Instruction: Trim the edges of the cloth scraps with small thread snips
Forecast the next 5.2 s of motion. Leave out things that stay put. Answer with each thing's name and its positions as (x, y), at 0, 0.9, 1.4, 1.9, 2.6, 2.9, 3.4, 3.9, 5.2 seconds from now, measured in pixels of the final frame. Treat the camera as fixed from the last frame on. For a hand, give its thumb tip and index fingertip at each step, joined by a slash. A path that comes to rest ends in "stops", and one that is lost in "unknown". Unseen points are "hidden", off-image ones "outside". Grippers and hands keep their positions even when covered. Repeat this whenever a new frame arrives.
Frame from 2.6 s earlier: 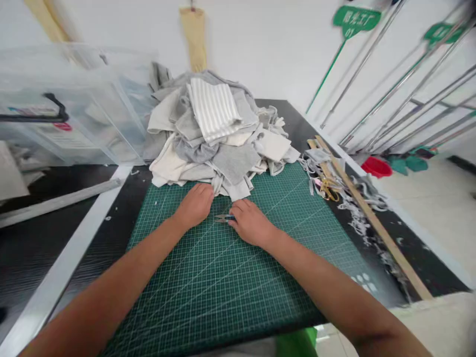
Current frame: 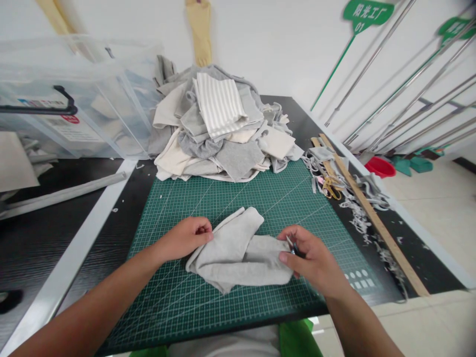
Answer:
light grey cloth piece: (235, 253) (219, 228) (223, 230) (222, 253) (225, 257) (234, 272) (238, 274) (236, 267) (239, 270)
small blue thread snips: (293, 247) (287, 238) (294, 217) (282, 214) (244, 262) (274, 215) (264, 246) (254, 278) (244, 206)
left hand: (214, 236)/(210, 240) (194, 243)/(188, 227) (170, 206)/(168, 185) (183, 268)/(187, 279) (210, 248)/(211, 228) (207, 289)/(210, 264) (206, 247)/(210, 248) (232, 227)/(229, 226) (245, 242)/(249, 227)
right hand: (279, 254)/(280, 242) (275, 240)/(279, 235) (277, 215)/(275, 209) (280, 212)/(271, 209) (247, 266)/(237, 237) (278, 221)/(271, 202) (259, 253)/(257, 238) (251, 284)/(244, 260) (236, 206)/(235, 199)

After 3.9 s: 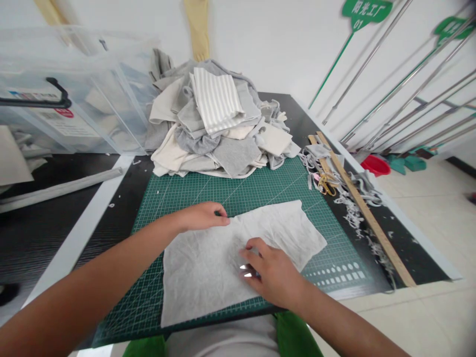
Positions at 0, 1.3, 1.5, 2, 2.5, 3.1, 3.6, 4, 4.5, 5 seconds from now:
light grey cloth piece: (232, 260) (235, 263) (235, 262) (231, 257) (226, 253) (242, 252) (243, 252) (258, 244) (259, 253) (250, 259)
small blue thread snips: (249, 271) (240, 201) (240, 201) (240, 204) (239, 204) (256, 219) (248, 258) (286, 238) (289, 238) (291, 259)
left hand: (228, 221)/(225, 220) (241, 236)/(245, 221) (240, 237)/(244, 221) (239, 237)/(242, 221) (181, 218)/(180, 217) (215, 207)/(215, 208) (220, 212)/(227, 201) (203, 277)/(213, 275) (213, 292)/(224, 263) (207, 222)/(199, 219)
right hand: (246, 276)/(239, 254) (233, 202)/(232, 195) (233, 204)/(232, 194) (240, 205)/(235, 195) (237, 206)/(235, 197) (255, 221)/(250, 210) (246, 261)/(236, 242) (279, 247)/(273, 233) (286, 237)/(284, 225) (283, 259)/(289, 262)

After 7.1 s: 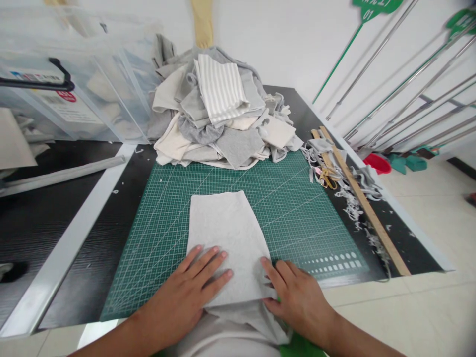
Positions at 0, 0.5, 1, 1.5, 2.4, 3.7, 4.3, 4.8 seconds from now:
small blue thread snips: (272, 285) (274, 297) (276, 307) (271, 303) (242, 188) (242, 192) stops
left hand: (200, 294)/(233, 274) (212, 303)/(233, 269) (212, 300)/(232, 270) (220, 313)/(230, 272) (248, 241)/(254, 221) (249, 238)/(252, 216) unknown
right hand: (268, 297)/(263, 261) (265, 303)/(267, 276) (272, 298)/(269, 286) (267, 298)/(262, 282) (239, 190)/(234, 183) (238, 188)/(247, 196) stops

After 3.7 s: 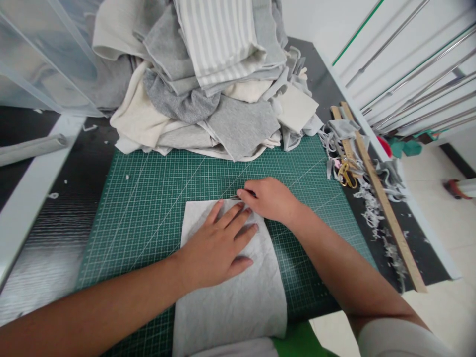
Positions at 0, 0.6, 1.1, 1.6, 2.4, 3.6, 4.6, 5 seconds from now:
right hand: (239, 191)/(251, 201) (237, 191)/(248, 199) (236, 193)/(247, 198) (237, 192)/(248, 199) (235, 191)/(246, 198) (231, 191)/(243, 196) stops

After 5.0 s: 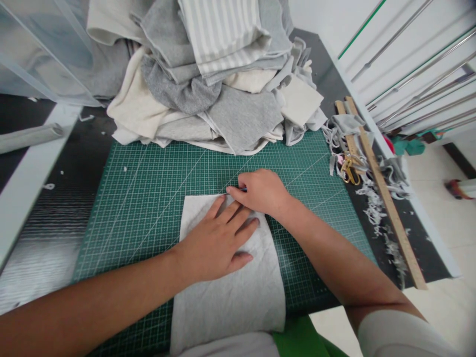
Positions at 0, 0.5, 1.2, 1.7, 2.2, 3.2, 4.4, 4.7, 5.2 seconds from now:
left hand: (254, 258)/(258, 223) (253, 258)/(257, 223) (253, 257)/(257, 224) (252, 258)/(257, 223) (251, 252)/(246, 219) stops
right hand: (229, 187)/(242, 190) (230, 189)/(240, 187) (243, 200)/(236, 190) (242, 197)/(236, 191) stops

